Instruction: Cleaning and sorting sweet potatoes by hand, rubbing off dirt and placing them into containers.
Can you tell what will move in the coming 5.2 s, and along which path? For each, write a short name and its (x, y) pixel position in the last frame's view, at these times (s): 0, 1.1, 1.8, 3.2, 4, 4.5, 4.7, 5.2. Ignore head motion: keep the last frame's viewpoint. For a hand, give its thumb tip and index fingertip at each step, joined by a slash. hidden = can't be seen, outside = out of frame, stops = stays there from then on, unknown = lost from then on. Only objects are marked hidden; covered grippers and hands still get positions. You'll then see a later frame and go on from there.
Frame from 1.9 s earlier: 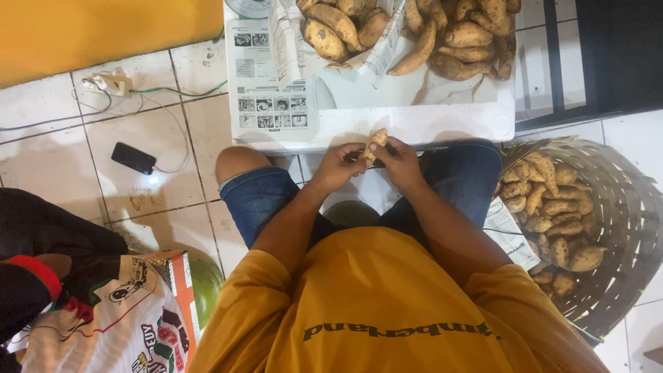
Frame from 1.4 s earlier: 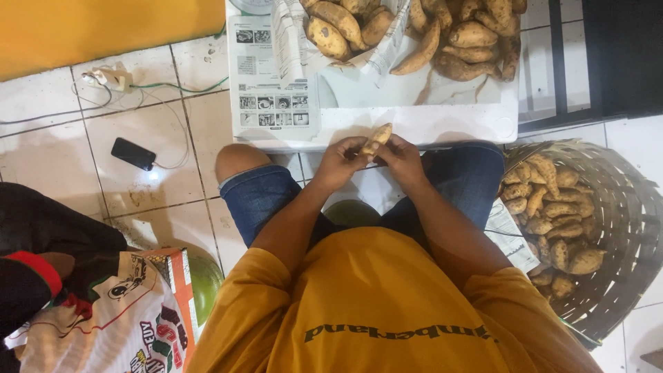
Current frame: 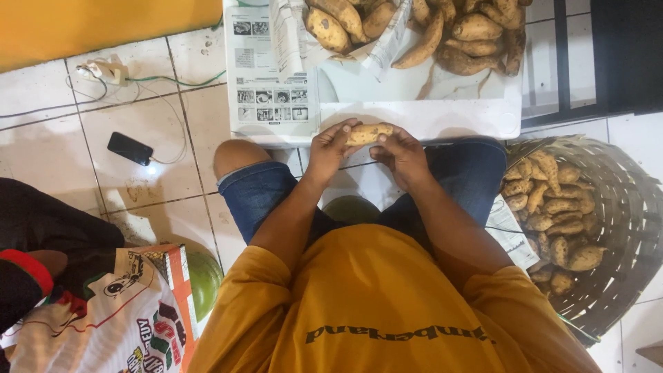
left hand: (348, 127)/(354, 120) (374, 156)/(370, 135) (374, 158)/(369, 136) (352, 130)/(347, 115) (349, 129)/(346, 114) (345, 126)/(345, 112) stops
right hand: (379, 138)/(381, 126) (383, 130)/(383, 121) (372, 139)/(378, 127) (365, 153)/(370, 127) stops

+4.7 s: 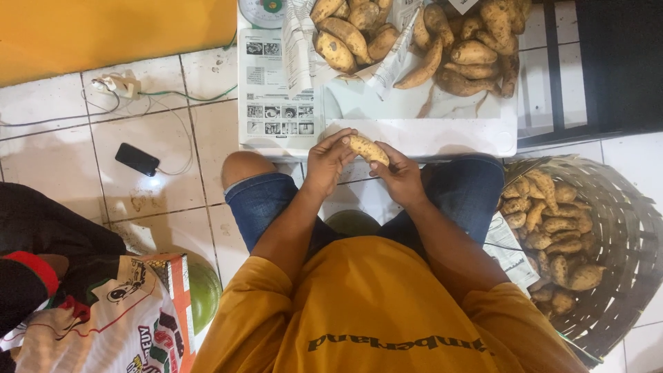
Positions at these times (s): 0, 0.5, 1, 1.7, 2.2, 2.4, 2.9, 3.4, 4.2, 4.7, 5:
small tan sweet potato: (369, 149) (368, 150) (368, 150) (368, 151) (369, 153) (368, 152) (367, 150) (370, 149) (370, 151) (378, 150) (383, 157)
left hand: (348, 140)/(349, 129) (348, 141)/(351, 130) (359, 149)/(353, 129) (359, 150)/(355, 131) (363, 155)/(358, 136) (364, 154)/(358, 137) (364, 154)/(358, 139) (362, 151)/(357, 135) (365, 152)/(357, 136) (368, 162)/(365, 145) (384, 178)/(378, 157)
right hand: (373, 164)/(378, 143) (372, 165)/(375, 145) (372, 165)/(376, 148) (373, 165)/(376, 148) (383, 152)/(378, 150) (381, 154)/(378, 150) (380, 154)/(377, 150) (378, 156)/(381, 143) (376, 160)/(381, 141) (385, 151)/(388, 141) (391, 146)/(387, 143)

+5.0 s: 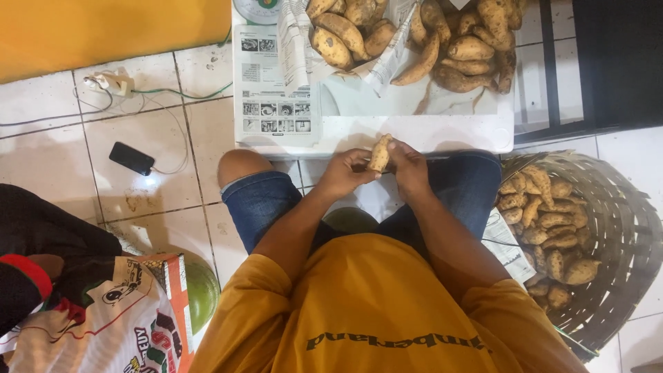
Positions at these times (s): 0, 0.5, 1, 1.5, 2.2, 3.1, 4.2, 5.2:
small tan sweet potato: (380, 154) (376, 147) (369, 161) (365, 157) (365, 159) (363, 155) (369, 162) (373, 157)
left hand: (381, 175)/(375, 154) (366, 163)/(370, 155) (359, 145)/(364, 155) (355, 142)/(362, 145) (355, 142)/(361, 143) (364, 145)/(362, 144) (370, 153)/(376, 165) (369, 152)/(368, 169)
right hand: (388, 143)/(384, 140) (381, 152)/(381, 134) (361, 170)/(367, 148) (376, 160)/(372, 161) (370, 163)/(364, 163) (363, 168)/(369, 148) (377, 158)/(378, 140) (380, 153)/(382, 146)

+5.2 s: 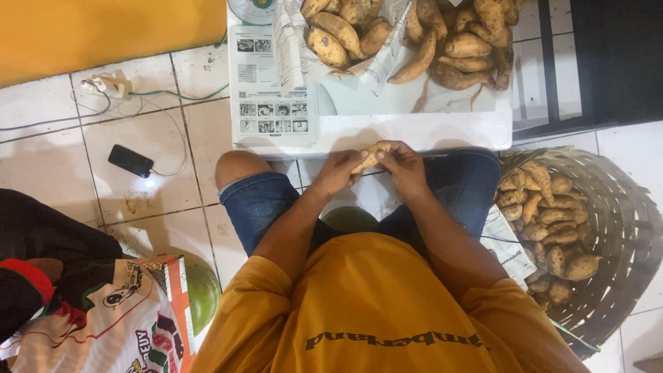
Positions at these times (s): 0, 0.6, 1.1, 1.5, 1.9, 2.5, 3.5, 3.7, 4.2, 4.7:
small tan sweet potato: (371, 156) (365, 146) (366, 148) (368, 154) (366, 154) (360, 149) stops
left hand: (367, 151)/(366, 169) (362, 151)/(353, 134) (353, 142)/(353, 126) (363, 150)/(365, 134) (358, 146)/(361, 133) (348, 137)/(352, 131) (350, 138)/(351, 129) (350, 139)/(351, 131) (355, 141)/(354, 131) (352, 140)/(352, 138)

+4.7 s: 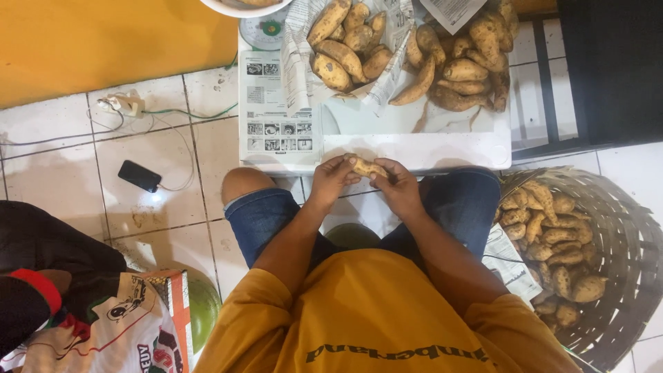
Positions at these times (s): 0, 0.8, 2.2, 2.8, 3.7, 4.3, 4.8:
small tan sweet potato: (366, 168) (365, 166) (364, 163) (361, 172) (350, 166) (362, 183) (363, 168)
left hand: (354, 160)/(354, 157) (354, 159)/(353, 151) (351, 158)/(352, 153) (363, 166)/(364, 161) (351, 155)/(344, 151) (368, 171)/(363, 174) (359, 164)/(351, 156)
right hand: (371, 175)/(377, 161) (373, 170)/(373, 160) (370, 170)/(373, 157) (372, 173)/(382, 149) (366, 181)/(366, 176) (362, 187)/(368, 165) (365, 181)/(376, 166)

